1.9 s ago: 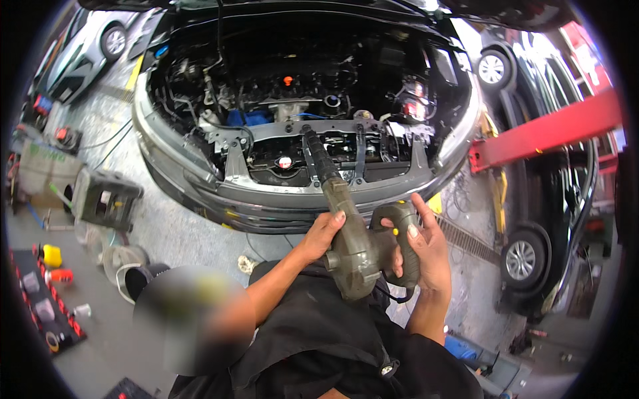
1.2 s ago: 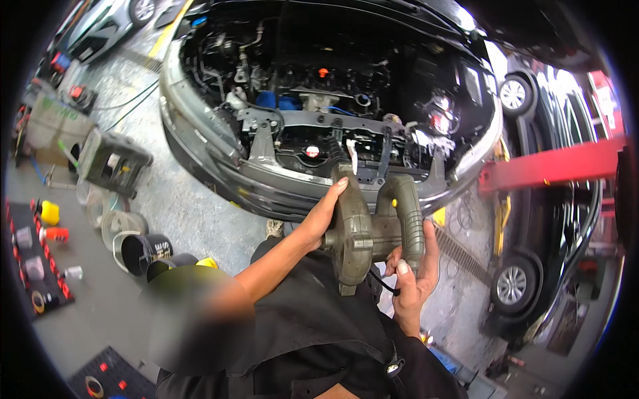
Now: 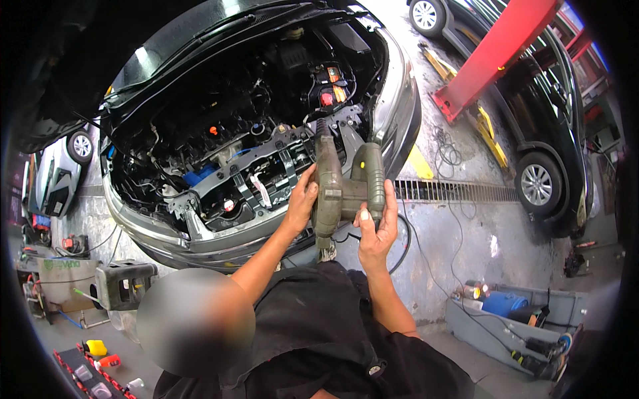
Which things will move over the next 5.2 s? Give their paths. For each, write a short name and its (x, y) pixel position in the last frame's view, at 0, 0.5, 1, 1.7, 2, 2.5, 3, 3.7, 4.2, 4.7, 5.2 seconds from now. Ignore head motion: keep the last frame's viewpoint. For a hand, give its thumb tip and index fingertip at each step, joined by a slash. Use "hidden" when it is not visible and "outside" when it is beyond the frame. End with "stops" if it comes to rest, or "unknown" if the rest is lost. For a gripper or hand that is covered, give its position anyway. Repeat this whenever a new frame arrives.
gray-green electric air blower: (338, 194) (316, 159) (320, 119) (332, 99) (368, 110) (380, 131) (379, 146) (370, 115) (354, 101) (324, 112) (292, 128)
left hand: (316, 184)/(314, 165) (291, 158)/(303, 154) (299, 113)/(309, 110) (309, 93)/(313, 95) (344, 106)/(349, 108) (348, 131)/(349, 131) (349, 148)/(351, 145) (343, 109)/(347, 110) (329, 94)/(332, 95) (297, 114)/(297, 114) (268, 134)/(271, 134)
right hand: (362, 211)/(386, 182) (335, 177)/(352, 145) (331, 123)/(352, 96) (348, 101)/(365, 82) (391, 116)/(406, 97) (409, 138)/(418, 113) (411, 152)/(418, 127) (396, 118)/(404, 97) (378, 103)/(385, 81) (348, 104)/(347, 84) (309, 112)/(308, 90)

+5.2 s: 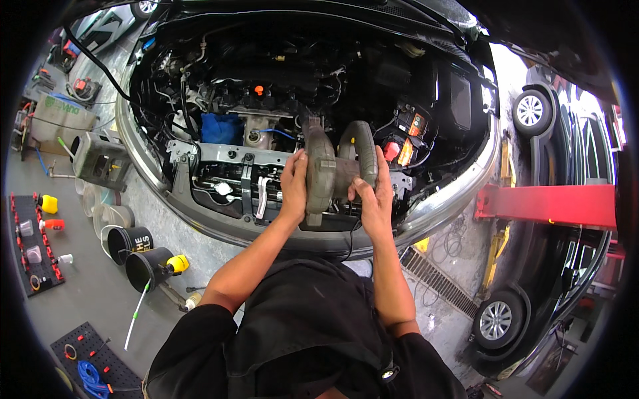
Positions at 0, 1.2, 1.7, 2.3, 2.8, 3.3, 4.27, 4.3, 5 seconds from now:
gray-green electric air blower: (330, 173) (265, 147) (239, 134) (239, 122) (287, 120) (245, 92) (249, 112) (248, 112) (238, 109)
left hand: (302, 156)/(307, 152) (242, 141)/(250, 136) (217, 132)/(226, 128) (220, 119)/(232, 114) (268, 109)/(281, 107) (224, 91)/(235, 88) (231, 118)/(233, 114) (231, 117)/(233, 114) (224, 117)/(226, 111)
right hand: (358, 181)/(376, 148) (279, 152)/(300, 119) (252, 133)/(268, 101) (246, 126)/(269, 93) (298, 133)/(329, 100) (256, 97)/(277, 71) (265, 96)/(275, 72) (264, 97)/(274, 72) (243, 93)/(255, 68)

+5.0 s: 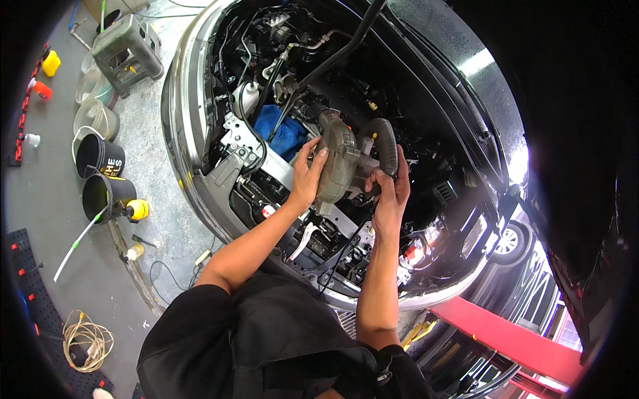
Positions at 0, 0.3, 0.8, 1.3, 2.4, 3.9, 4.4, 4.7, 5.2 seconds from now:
gray-green electric air blower: (346, 162) (345, 161) (346, 160) (366, 186) (365, 183) (363, 184) (367, 190) (383, 203) (382, 203)
left hand: (321, 150)/(319, 139) (321, 151)/(318, 140) (321, 149)/(323, 141) (346, 172)/(342, 160) (344, 169)/(338, 157) (341, 169)/(338, 157) (345, 174)/(343, 162) (365, 189)/(362, 176) (364, 188)/(360, 175)
right hand: (379, 171)/(395, 146) (378, 172)/(394, 146) (379, 171)/(394, 146) (401, 199)/(418, 176) (397, 196)/(412, 174) (395, 193)/(411, 171) (398, 202)/(415, 179) (414, 220)/(434, 198) (412, 218)/(429, 196)

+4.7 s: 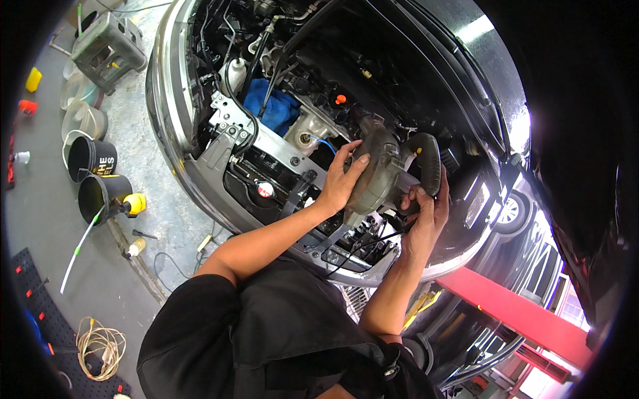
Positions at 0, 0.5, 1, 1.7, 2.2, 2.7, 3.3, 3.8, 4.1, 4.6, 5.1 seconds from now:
right hand: (419, 190)/(438, 166) (417, 188)/(433, 164) (415, 180)/(430, 159) (414, 178)/(430, 156) (414, 178)/(430, 155) (414, 177)/(430, 155) (413, 178)/(429, 155) (413, 178)/(429, 155) (414, 184)/(428, 159) (419, 174)/(433, 152) (421, 176)/(433, 153)

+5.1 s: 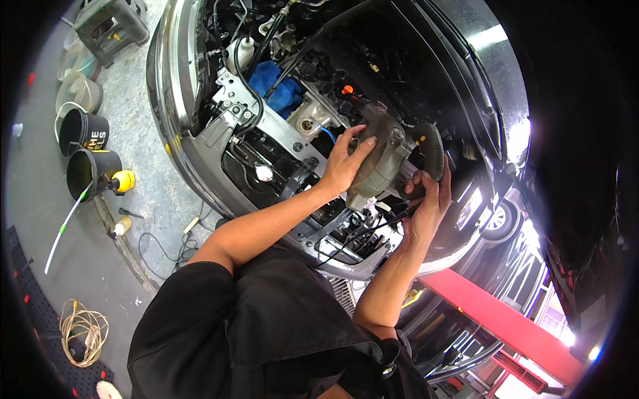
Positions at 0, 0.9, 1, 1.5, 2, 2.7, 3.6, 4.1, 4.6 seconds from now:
gray-green electric air blower: (389, 159) (405, 180) (405, 180) (401, 177) (400, 175) (399, 175) (397, 181) (399, 180) (404, 179)
left hand: (370, 142)/(364, 129) (391, 160)/(386, 149) (389, 161)/(384, 150) (386, 159)/(380, 147) (385, 157)/(379, 146) (383, 156)/(378, 147) (379, 162)/(374, 152) (381, 162)/(376, 151) (389, 160)/(382, 149)
right hand: (426, 172)/(438, 152) (443, 193)/(455, 175) (442, 195)/(453, 177) (438, 190)/(449, 172) (438, 188)/(449, 170) (435, 187)/(448, 169) (434, 192)/(445, 172) (436, 191)/(447, 172) (440, 192)/(453, 175)

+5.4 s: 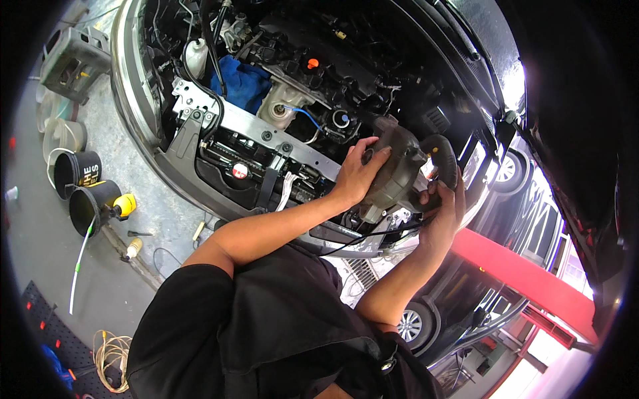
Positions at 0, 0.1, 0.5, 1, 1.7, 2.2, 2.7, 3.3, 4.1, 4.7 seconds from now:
gray-green electric air blower: (401, 173) (402, 176) (401, 181) (392, 191) (380, 203) (372, 197) (371, 202) (365, 204) (390, 207) (400, 203)
left hand: (385, 152)/(376, 142) (385, 156)/(374, 144) (385, 162)/(371, 146) (376, 173)/(367, 157) (361, 191)/(350, 173) (355, 182)/(348, 169) (355, 184)/(348, 171) (342, 194)/(334, 177) (371, 184)/(366, 177) (385, 188)/(378, 178)
right hand: (442, 184)/(447, 162) (444, 187)/(451, 166) (443, 192)/(451, 172) (437, 202)/(445, 176) (425, 209)/(434, 182) (410, 206)/(425, 183) (404, 219)/(421, 200) (404, 215)/(414, 192) (429, 219)/(434, 206) (438, 215)/(442, 203)

